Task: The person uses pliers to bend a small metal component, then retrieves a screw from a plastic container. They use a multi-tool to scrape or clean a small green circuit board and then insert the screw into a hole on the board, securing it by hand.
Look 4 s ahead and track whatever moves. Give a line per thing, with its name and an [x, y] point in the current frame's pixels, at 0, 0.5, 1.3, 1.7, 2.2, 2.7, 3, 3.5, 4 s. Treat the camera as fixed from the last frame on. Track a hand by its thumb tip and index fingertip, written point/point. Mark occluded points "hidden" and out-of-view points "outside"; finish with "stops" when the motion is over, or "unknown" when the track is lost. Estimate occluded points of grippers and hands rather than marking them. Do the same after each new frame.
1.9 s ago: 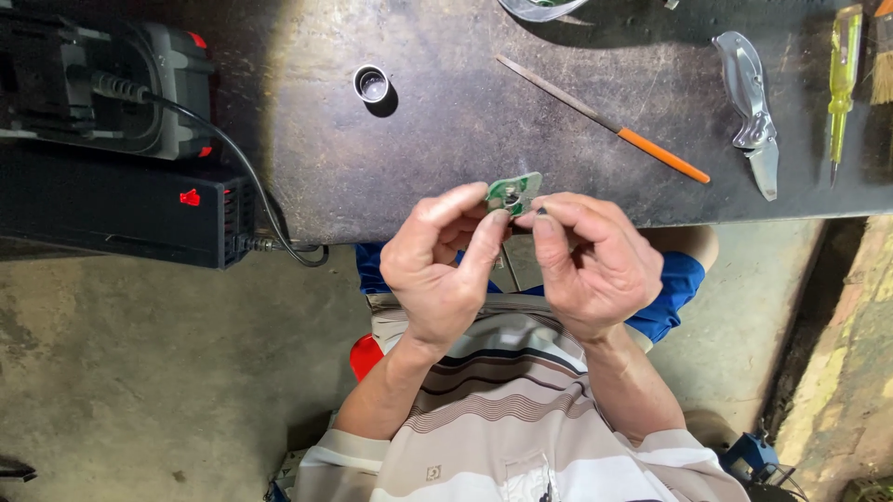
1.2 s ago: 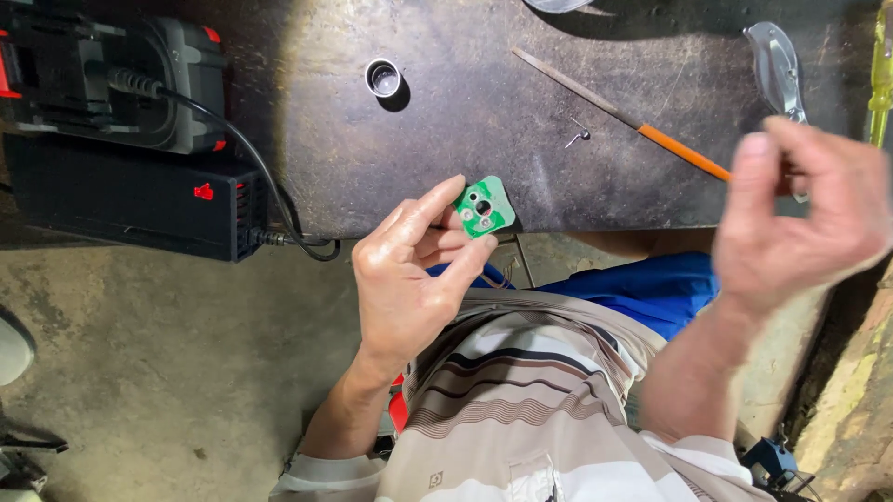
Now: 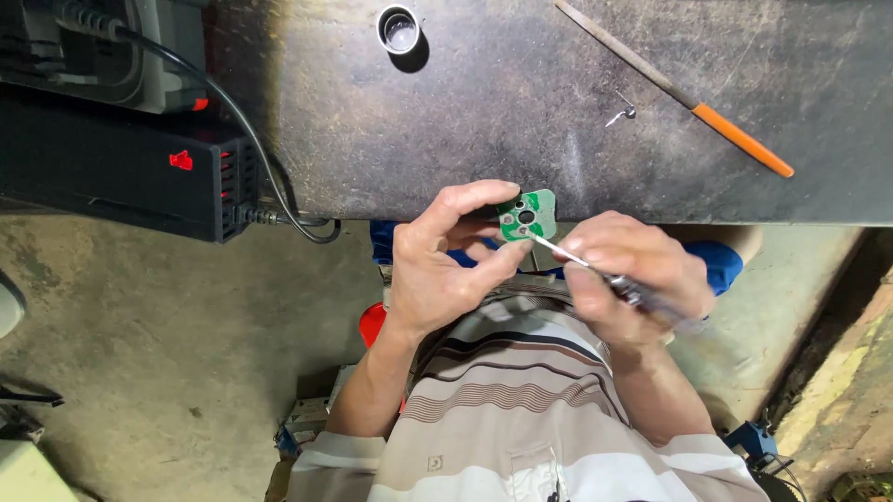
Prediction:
silver folding knife: [642, 297] [616, 286] [611, 290] [621, 291] [632, 286] [632, 290] [632, 291] [636, 296] [641, 296]
left hand: [529, 243]/[511, 196] [534, 247]/[484, 194] [538, 227]/[496, 199] [510, 214]/[535, 230] [519, 216]/[529, 226] [517, 218]/[511, 214] [508, 215]/[508, 209] [533, 225]/[496, 203] [523, 224]/[493, 204]
right hand: [575, 267]/[599, 261] [556, 257]/[562, 238] [564, 268]/[548, 249] [563, 256]/[544, 249] stops

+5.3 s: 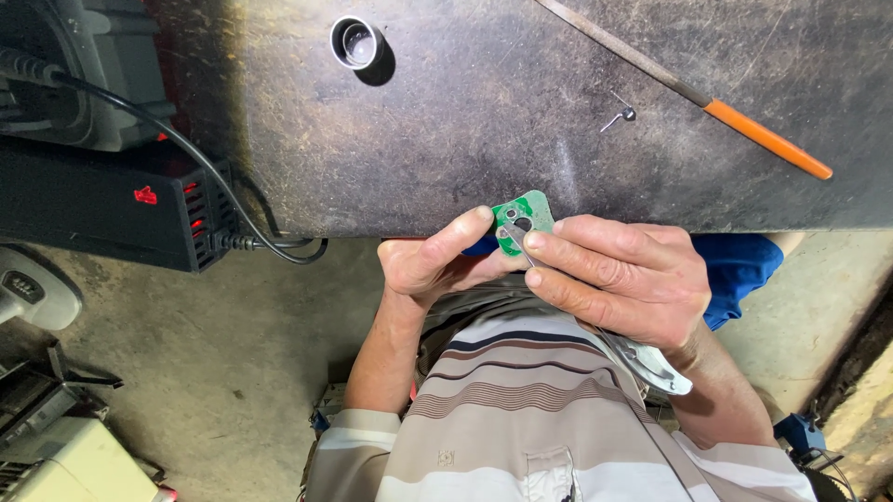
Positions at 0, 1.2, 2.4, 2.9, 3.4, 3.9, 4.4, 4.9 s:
left hand: [525, 238]/[480, 215] [514, 228]/[478, 211] [520, 234]/[476, 213] [522, 238]/[477, 213] [510, 229]/[476, 214] [518, 235]/[479, 216] stops

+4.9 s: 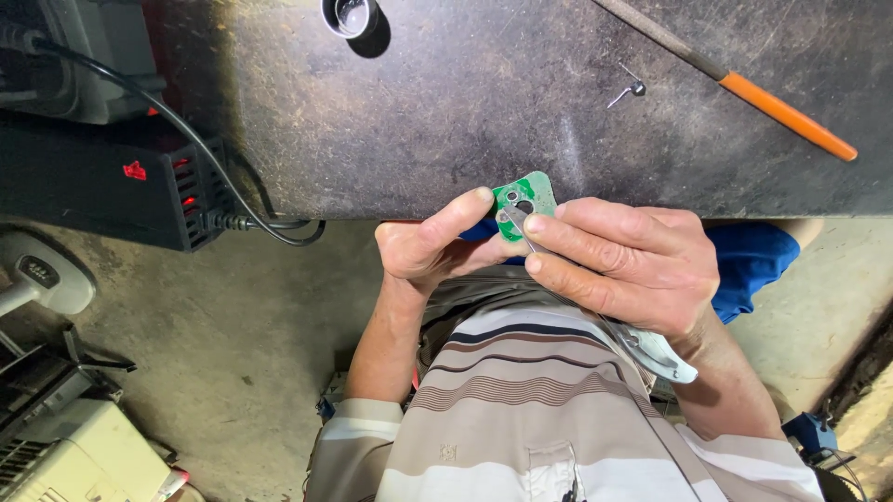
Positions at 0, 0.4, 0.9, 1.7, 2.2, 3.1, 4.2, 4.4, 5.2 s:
silver folding knife: [627, 330] [623, 331] [625, 329] [624, 331] [626, 331] [633, 301] stops
left hand: [518, 220]/[478, 198] [522, 223]/[479, 198] [525, 228]/[479, 197] [523, 224]/[478, 198] [526, 226]/[480, 197] [498, 203]/[514, 216] [512, 212]/[502, 206] [509, 208]/[516, 221] [515, 209]/[520, 221]
right hand: [552, 257]/[533, 257] [551, 259]/[531, 257] [550, 254]/[533, 256] [550, 253]/[532, 256] [551, 257]/[534, 256] [550, 238]/[551, 236] [540, 238]/[548, 234] [540, 238]/[550, 237] [541, 240]/[557, 244]

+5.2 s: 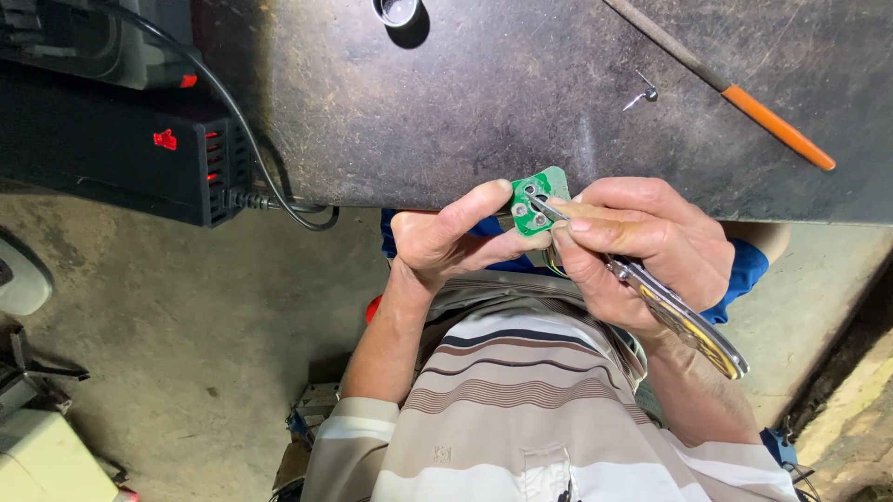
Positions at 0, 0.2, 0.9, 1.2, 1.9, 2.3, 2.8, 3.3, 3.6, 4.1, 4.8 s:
small green circuit board with wires: [540, 201] [538, 201] [537, 201] [537, 202] [539, 202] [537, 203] [537, 205] [540, 204] [539, 203] [539, 208] [509, 226]
silver folding knife: [643, 283] [641, 284] [643, 284] [644, 285] [642, 286] [631, 292] [633, 295] [665, 283] [815, 291] outside outside
left hand: [519, 209]/[527, 218] [534, 224]/[498, 195] [508, 208]/[528, 221] [515, 216]/[512, 205] [529, 220]/[508, 205] [539, 228]/[499, 195] [538, 228]/[505, 200] [538, 235]/[511, 203] [539, 232]/[503, 186] [535, 239]/[504, 187] [505, 247]/[505, 214]
right hand: [560, 226]/[575, 229] [559, 229]/[574, 233] [560, 230]/[577, 236] [563, 231]/[579, 238] [561, 233]/[577, 237] [559, 237]/[567, 237] [560, 242]/[566, 237] [593, 228]/[609, 229] [783, 247]/[782, 220] outside [654, 108]/[670, 74]

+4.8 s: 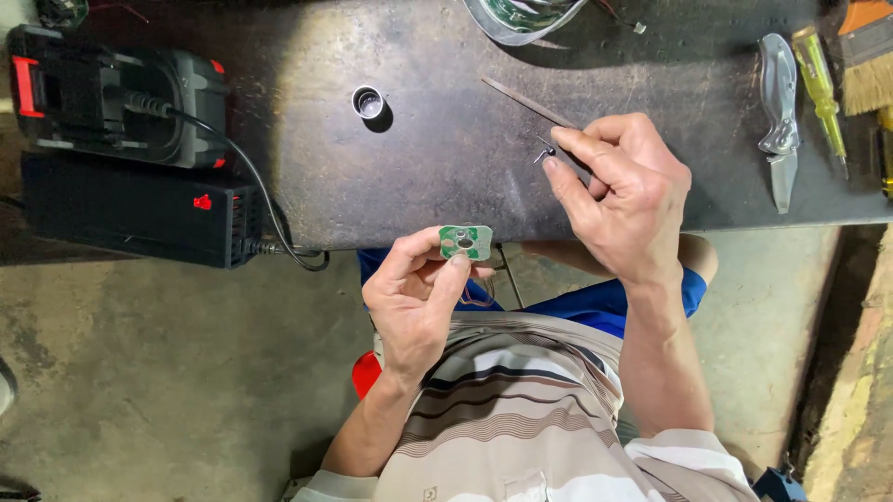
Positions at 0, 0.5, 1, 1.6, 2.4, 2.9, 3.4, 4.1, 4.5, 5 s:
small green circuit board with wires: [465, 243] [476, 241] [501, 274] [528, 301] [510, 329] [499, 335] [493, 331] [501, 324] [507, 327] [514, 330]
tiny black component with bent metal leads: [550, 151] [538, 218] [503, 285] [531, 302] [511, 321] [495, 323] [491, 327] hidden hidden hidden
left hand: [463, 258]/[461, 234] [480, 256]/[473, 242] [497, 288]/[493, 277] [518, 311]/[519, 308] [507, 334]/[507, 334] [484, 328]/[491, 337] [488, 332]/[492, 341] [496, 337]/[500, 332] [502, 344]/[506, 339] [508, 351]/[514, 348]
right hand: [552, 155]/[556, 133] [542, 216]/[541, 211] [513, 290]/[512, 288] [533, 305]/[539, 301] [510, 327]/[516, 309] [523, 337]/[519, 308] [513, 333]/[516, 309] [498, 329]/[506, 328] [507, 335]/[512, 329] [518, 341]/[526, 337]

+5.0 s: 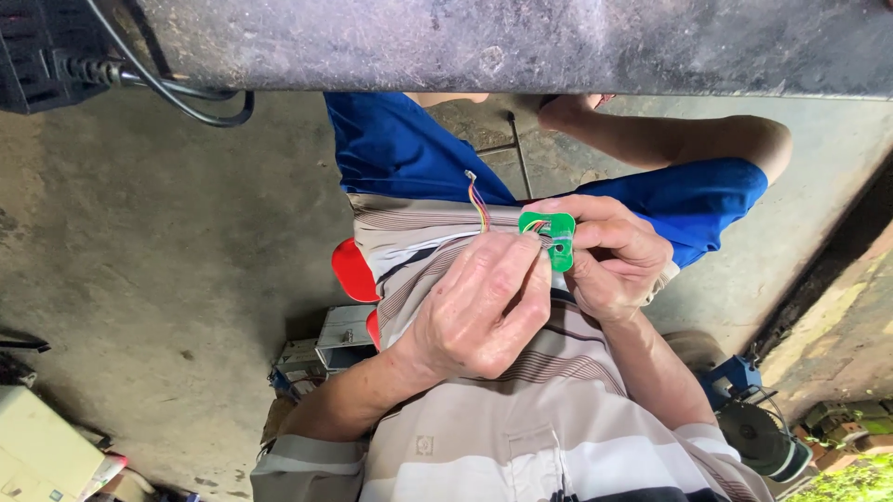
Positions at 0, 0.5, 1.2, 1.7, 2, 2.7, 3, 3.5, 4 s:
small green circuit board with wires: [550, 238] [547, 235] [515, 241] stops
left hand: [546, 275]/[550, 268] [544, 270]/[548, 263] [501, 241]/[496, 250] [502, 248]/[501, 255] [500, 236]/[503, 252] [505, 233]/[502, 245] [499, 236]/[499, 247] [492, 235]/[495, 242] [506, 239]/[505, 237]
right hand: [549, 251]/[560, 245] [548, 248]/[561, 242] [529, 235]/[536, 218] [521, 237]/[532, 225] [524, 239]/[533, 231] [527, 241]/[536, 219] [523, 241]/[539, 218] [510, 246]/[520, 213] [507, 245]/[517, 218]

